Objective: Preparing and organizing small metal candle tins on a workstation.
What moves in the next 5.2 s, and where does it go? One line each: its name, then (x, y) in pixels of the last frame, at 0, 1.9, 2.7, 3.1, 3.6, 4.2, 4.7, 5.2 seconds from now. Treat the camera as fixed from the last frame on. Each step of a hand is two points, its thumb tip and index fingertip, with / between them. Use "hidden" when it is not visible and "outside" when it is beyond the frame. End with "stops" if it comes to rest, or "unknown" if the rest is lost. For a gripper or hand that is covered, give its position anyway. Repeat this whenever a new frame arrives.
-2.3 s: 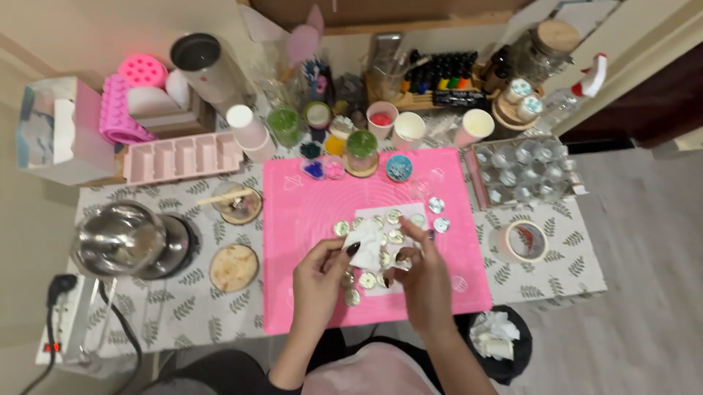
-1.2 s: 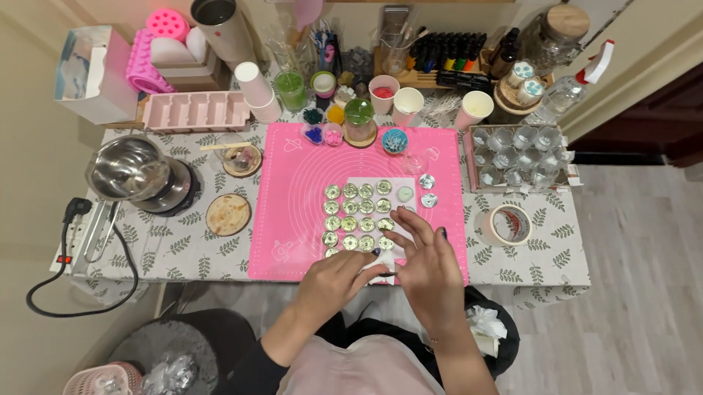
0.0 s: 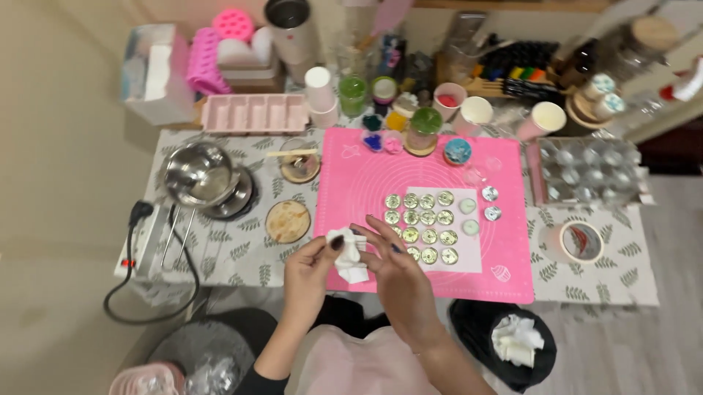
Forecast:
crumpled white tissue: (348, 255) (520, 358) hidden hidden hidden hidden hidden hidden
clear plastic bag of metal tins: (213, 375) (213, 375) (213, 375) (213, 375) (213, 375) (159, 385) outside (298, 241)
left hand: (338, 245)/(345, 245) (626, 341)/(627, 328) (273, 308)/(289, 300) outside (201, 371)/(173, 370) (181, 374)/(168, 374) (4, 307)/outside (269, 229)/(270, 223)
right hand: (393, 251)/(366, 223) (524, 360)/(534, 362) (379, 280)/(354, 251) (163, 269)/(139, 280) (90, 266)/(73, 274) (65, 273)/(61, 277) (43, 309)/(9, 273) (333, 248)/(330, 241)

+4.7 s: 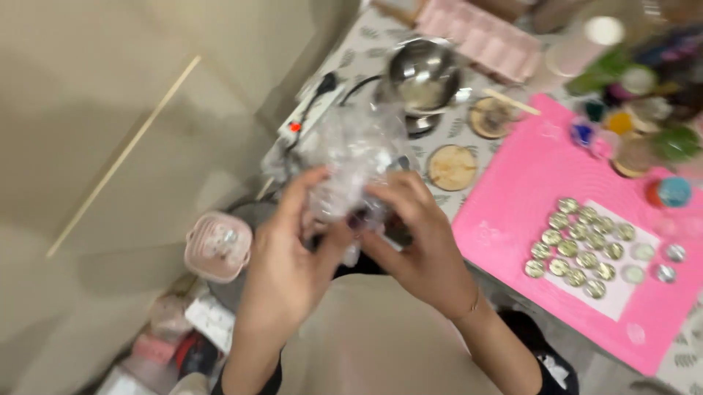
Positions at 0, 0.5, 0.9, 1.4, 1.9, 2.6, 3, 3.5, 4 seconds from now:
clear plastic bag of metal tins: (354, 170) outside outside outside outside outside outside outside outside
left hand: (336, 218)/(317, 173) (629, 293)/(613, 278) (692, 327)/(691, 310) (662, 259)/(634, 262) (605, 195)/(600, 210) (690, 251)/(675, 246) (690, 304)/outside (640, 280)/(673, 266) outside
right hand: (363, 239)/(367, 189) (643, 338)/(641, 327) outside (701, 363)/outside outside (627, 327)/(641, 305) (647, 282)/(655, 280) (673, 286)/(693, 282) outside

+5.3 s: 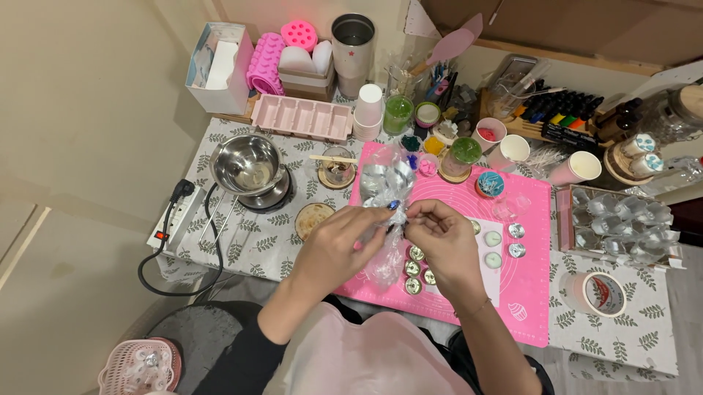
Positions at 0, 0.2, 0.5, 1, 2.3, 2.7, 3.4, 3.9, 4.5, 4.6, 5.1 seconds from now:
clear plastic bag of metal tins: (387, 208) (391, 204) (394, 199) (396, 202) (394, 210) (396, 214) (404, 210) (403, 213) (395, 219) (399, 205) (402, 202)
left hand: (382, 230)/(384, 214) (388, 238)/(392, 213) (397, 223)/(399, 206) (400, 233)/(402, 212) (401, 226)/(392, 219) (395, 224)/(388, 215) (401, 214)/(401, 200) (403, 216)/(391, 203) (400, 196)/(396, 177) (397, 204)/(396, 184) (392, 201)/(396, 192)
right hand: (407, 229)/(408, 217) (413, 221)/(413, 208) (418, 218)/(426, 198) (419, 221)/(435, 204) (410, 217)/(426, 200) (408, 216)/(423, 202) (417, 202)/(428, 187) (411, 200)/(424, 186) (421, 179)/(433, 171) (410, 188)/(425, 176) (415, 184)/(429, 175)

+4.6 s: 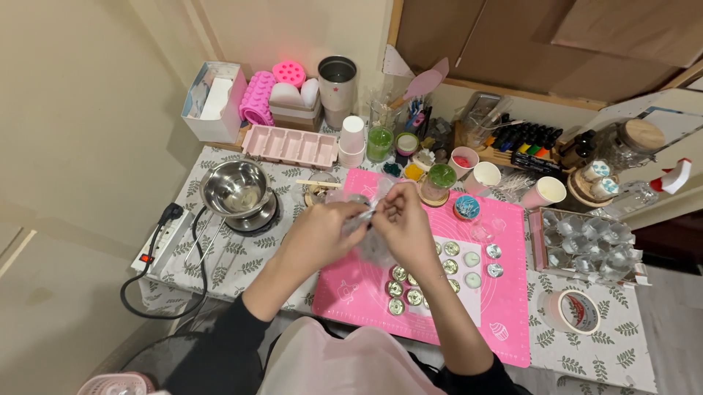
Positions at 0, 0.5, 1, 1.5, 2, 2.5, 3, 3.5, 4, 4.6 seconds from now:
clear plastic bag of metal tins: (368, 225) (372, 223) (373, 213) (375, 206) (379, 225) (364, 236) (362, 233) (365, 226) (353, 257) (352, 238)
left hand: (365, 222)/(364, 205) (361, 221)/(365, 213) (379, 226)/(366, 207) (371, 228)/(377, 220) (371, 231)/(365, 226) (372, 230)/(371, 222) (363, 245)/(377, 239) (341, 200)/(348, 189) (355, 239)/(356, 226) (321, 226)/(326, 213)
right hand: (379, 210)/(392, 198) (385, 207)/(398, 199) (393, 211)/(404, 198) (385, 217)/(399, 204) (384, 226)/(395, 210) (396, 217)/(408, 204) (393, 226)/(403, 211) (401, 226)/(409, 212) (386, 230)/(375, 219) (408, 228)/(406, 210)

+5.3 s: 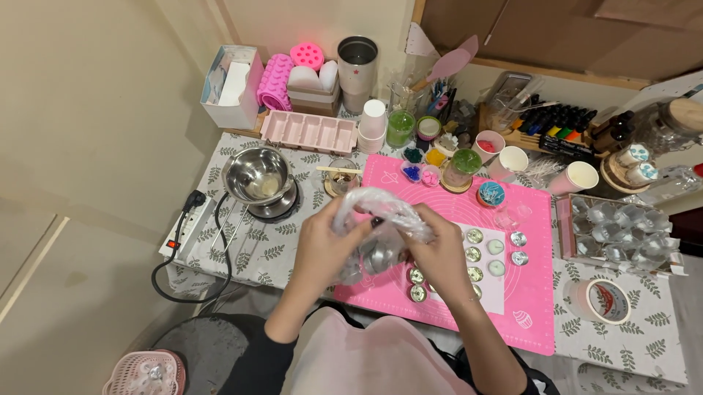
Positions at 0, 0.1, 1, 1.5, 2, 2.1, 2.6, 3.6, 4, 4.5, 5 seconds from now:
clear plastic bag of metal tins: (376, 236) (377, 234) (345, 247) (334, 289) (344, 266) (342, 263) (308, 253) (310, 242) (306, 245) (315, 246) (310, 249)
small silver candle tin: hidden hidden hidden hidden hidden hidden (339, 245) (381, 208) stops
left hand: (361, 221)/(357, 201) (348, 219)/(347, 200) (310, 203)/(314, 208) (320, 275)/(319, 282) (323, 276)/(330, 222) (320, 269)/(327, 219) (282, 241)/(276, 202) (290, 232)/(287, 196) (289, 233)/(286, 193) (291, 230)/(288, 193) (295, 226)/(292, 190)
right hand: (410, 222)/(405, 215) (419, 229)/(409, 213) (413, 287)/(407, 262) (361, 285)/(354, 256) (347, 276)/(341, 242) (337, 274)/(330, 243) (347, 258)/(347, 250) (321, 261)/(315, 248) (334, 266)/(325, 251) (337, 240)/(333, 234) (340, 235)/(329, 239)

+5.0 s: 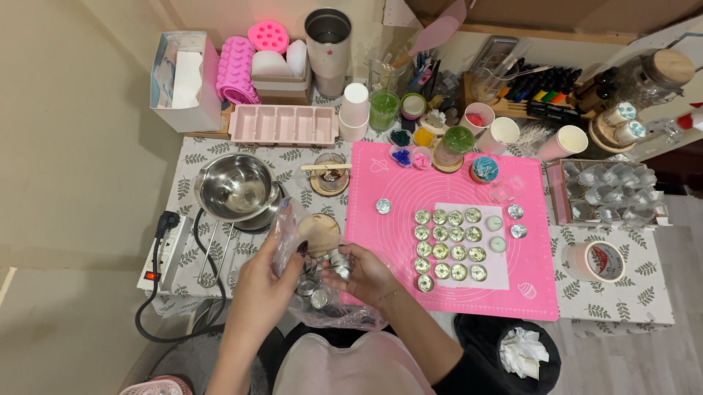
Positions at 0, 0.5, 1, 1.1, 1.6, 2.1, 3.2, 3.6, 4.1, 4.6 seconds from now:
small silver candle tin: (336, 258) (382, 225) (384, 224) (387, 227) (384, 228) (384, 228) (384, 228) (384, 228) (384, 228) (372, 227)
small silver candle tin: (341, 266) (386, 234) (381, 245) (386, 250) (380, 252) (387, 249) (380, 243) (380, 243) (380, 243) hidden
small silver candle tin: (344, 272) (390, 242) (387, 252) (392, 256) (385, 257) (392, 254) (392, 270) (401, 219) (393, 209) (397, 209)
left hand: (300, 258)/(287, 216) (289, 267)/(276, 227) (288, 274)/(273, 228) (287, 273)/(273, 230) (292, 273)/(279, 234) (295, 275)/(280, 229) (298, 276)/(280, 230) (297, 275)/(280, 232) (292, 275)/(273, 232) (299, 276)/(276, 229)
right hand: (343, 247)/(331, 252) (381, 216)/(372, 226) (378, 224)/(381, 237) (380, 228)/(381, 241) (385, 235)/(380, 244) (391, 232)/(384, 241) (395, 247)/(386, 254) (404, 215)/(405, 209) (389, 225)/(387, 214) (377, 220)/(378, 217)

